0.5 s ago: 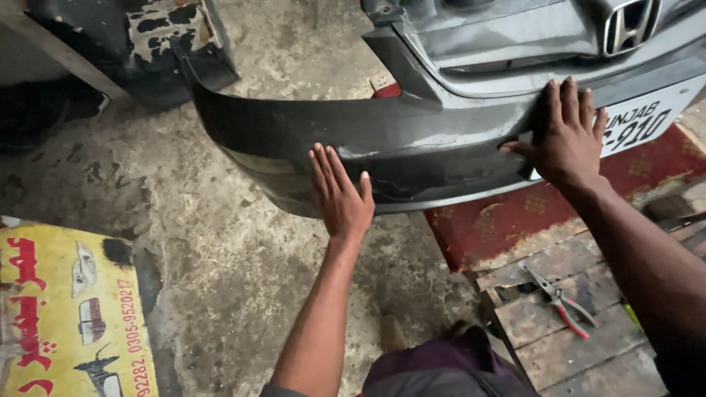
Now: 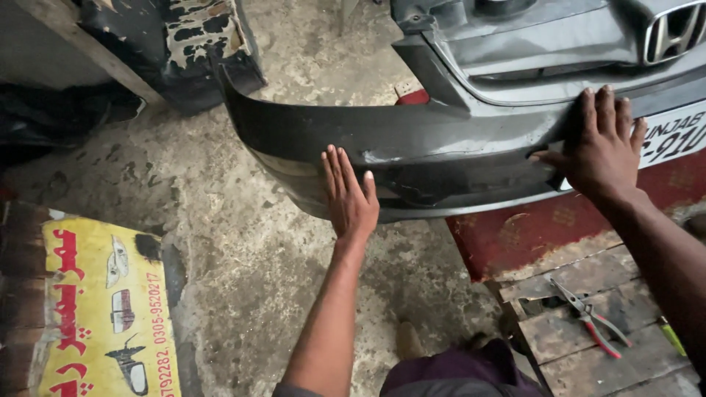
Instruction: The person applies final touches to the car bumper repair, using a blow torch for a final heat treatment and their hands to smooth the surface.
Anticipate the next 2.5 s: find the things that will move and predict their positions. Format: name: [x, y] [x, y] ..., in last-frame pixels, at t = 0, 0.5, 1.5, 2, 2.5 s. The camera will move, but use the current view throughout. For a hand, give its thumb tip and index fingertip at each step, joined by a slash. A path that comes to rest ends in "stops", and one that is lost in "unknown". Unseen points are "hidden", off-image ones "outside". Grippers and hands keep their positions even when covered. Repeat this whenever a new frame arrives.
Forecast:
left hand: [368, 173]/[340, 151] [334, 150]/[304, 128] [371, 156]/[335, 134] [439, 162]/[406, 128] [460, 162]/[439, 112]

